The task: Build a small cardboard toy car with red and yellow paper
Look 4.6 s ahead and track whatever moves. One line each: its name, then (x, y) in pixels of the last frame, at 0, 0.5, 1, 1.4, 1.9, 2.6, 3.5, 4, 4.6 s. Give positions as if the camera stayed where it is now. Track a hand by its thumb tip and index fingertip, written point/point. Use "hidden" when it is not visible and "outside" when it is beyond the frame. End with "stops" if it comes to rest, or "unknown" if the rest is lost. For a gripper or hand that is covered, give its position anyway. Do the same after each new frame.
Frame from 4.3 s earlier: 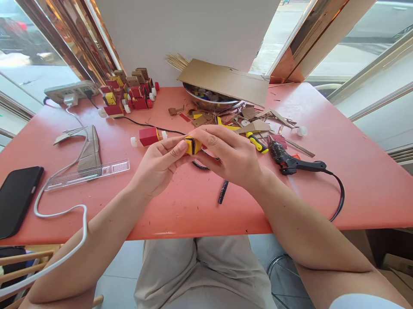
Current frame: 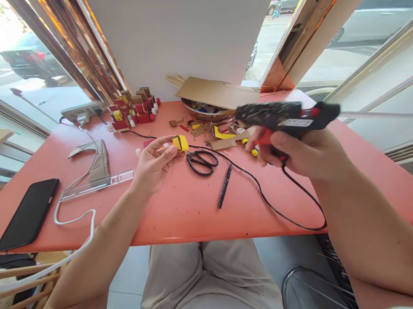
black hot glue gun: (287, 118) (230, 136) (230, 141) (229, 142) (227, 143) (227, 148) (227, 155) (188, 199) (186, 198)
right hand: (268, 135)/(258, 144) (209, 147)/(226, 162) (210, 151)/(230, 166) (210, 151)/(217, 165) (208, 152)/(214, 163) (208, 156)/(210, 162) (210, 164)/(209, 163) (200, 202)/(191, 194) (180, 156)/(173, 140)

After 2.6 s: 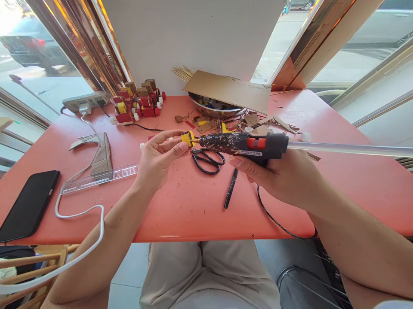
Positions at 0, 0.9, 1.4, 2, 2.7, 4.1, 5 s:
small yellow cardboard box: (188, 139) (187, 139) (186, 138) (192, 143) (192, 147) (193, 151) (193, 154)
black hot glue gun: (246, 146) (243, 153) (193, 197) stops
left hand: (195, 142)/(184, 133) (194, 140)/(183, 132) (190, 140)/(182, 131) (196, 147)/(187, 136) (200, 151)/(190, 141) (201, 153)/(194, 146) (201, 160)/(193, 151)
right hand: (222, 154)/(220, 160) (222, 163)/(218, 161) (205, 201)/(195, 192) (188, 152)/(182, 136) (191, 152)/(182, 141) (192, 155)/(182, 149) (191, 158)/(182, 152)

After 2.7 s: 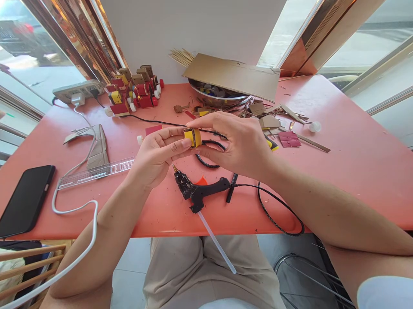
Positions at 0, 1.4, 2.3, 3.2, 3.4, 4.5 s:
small yellow cardboard box: (193, 138) (194, 143) stops
left hand: (202, 143)/(190, 132) (203, 145)/(195, 137) (202, 152)/(193, 143) (201, 155)/(192, 144) stops
right hand: (191, 144)/(181, 133) (192, 148)/(181, 141) (191, 151)/(181, 145) stops

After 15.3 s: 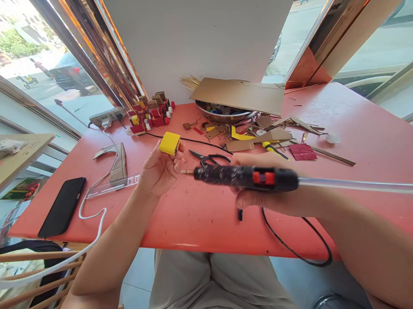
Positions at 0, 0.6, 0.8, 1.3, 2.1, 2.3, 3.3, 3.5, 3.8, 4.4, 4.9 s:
small yellow cardboard box: (170, 143) (172, 145) (186, 154) (197, 160) (203, 163) (205, 163) (207, 166) stops
black hot glue gun: (245, 179) (202, 214) stops
left hand: (157, 135)/(171, 125) (167, 130)/(178, 129) (182, 142)/(185, 150) (192, 151)/(191, 153) (198, 156)/(199, 153) (201, 159)/(197, 157) (216, 171)/(196, 160) (217, 171)/(197, 161) (212, 165)/(197, 166) (219, 173)/(199, 167) (220, 170)/(199, 165)
right hand: (215, 205)/(238, 189) (205, 201)/(199, 190) (200, 175)/(205, 160) (202, 166)/(196, 158) (205, 171)/(200, 163) (205, 170)/(202, 163) (206, 172)/(210, 172) (205, 173)/(208, 172) (205, 174)/(211, 171) (206, 172)/(214, 172) (201, 172)/(217, 172)

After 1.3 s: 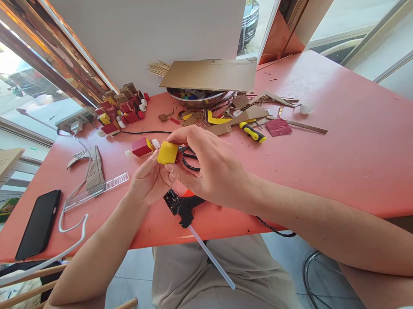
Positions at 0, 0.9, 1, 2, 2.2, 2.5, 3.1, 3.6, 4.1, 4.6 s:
small yellow cardboard box: (168, 153) (174, 155) (176, 154) (176, 157) (177, 157) (178, 156) (177, 157) (178, 156) (175, 149) (176, 150)
left hand: (165, 144)/(163, 146) (170, 148)/(171, 145) (173, 151)/(169, 149) (181, 161)/(168, 153) (181, 161)/(169, 154) (175, 156)/(170, 159) (180, 163)/(169, 159) (182, 159)/(170, 157) (189, 162)/(168, 152) (182, 158)/(170, 159)
right hand: (168, 159)/(161, 150) (175, 163)/(167, 155) (174, 162)/(169, 155) (176, 164)/(177, 163) (176, 165)/(177, 163) (178, 166)/(182, 162) (178, 164)/(184, 162) (172, 165)/(187, 161) (165, 164)/(189, 149) (164, 161)/(190, 147)

